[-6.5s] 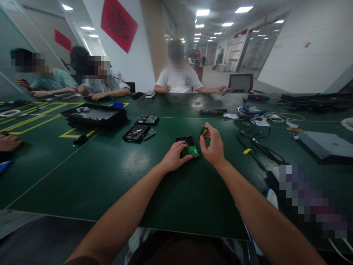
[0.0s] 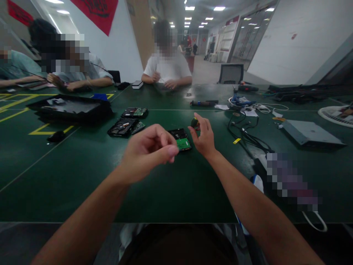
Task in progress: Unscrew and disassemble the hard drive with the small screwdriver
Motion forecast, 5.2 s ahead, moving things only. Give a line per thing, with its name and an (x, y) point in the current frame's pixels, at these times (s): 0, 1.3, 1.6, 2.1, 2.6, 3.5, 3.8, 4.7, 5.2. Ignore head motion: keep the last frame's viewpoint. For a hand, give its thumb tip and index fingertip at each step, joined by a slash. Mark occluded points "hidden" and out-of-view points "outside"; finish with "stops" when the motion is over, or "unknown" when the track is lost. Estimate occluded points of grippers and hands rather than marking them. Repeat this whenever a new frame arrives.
left hand: (178, 140)/(173, 141) (182, 149)/(181, 139) stops

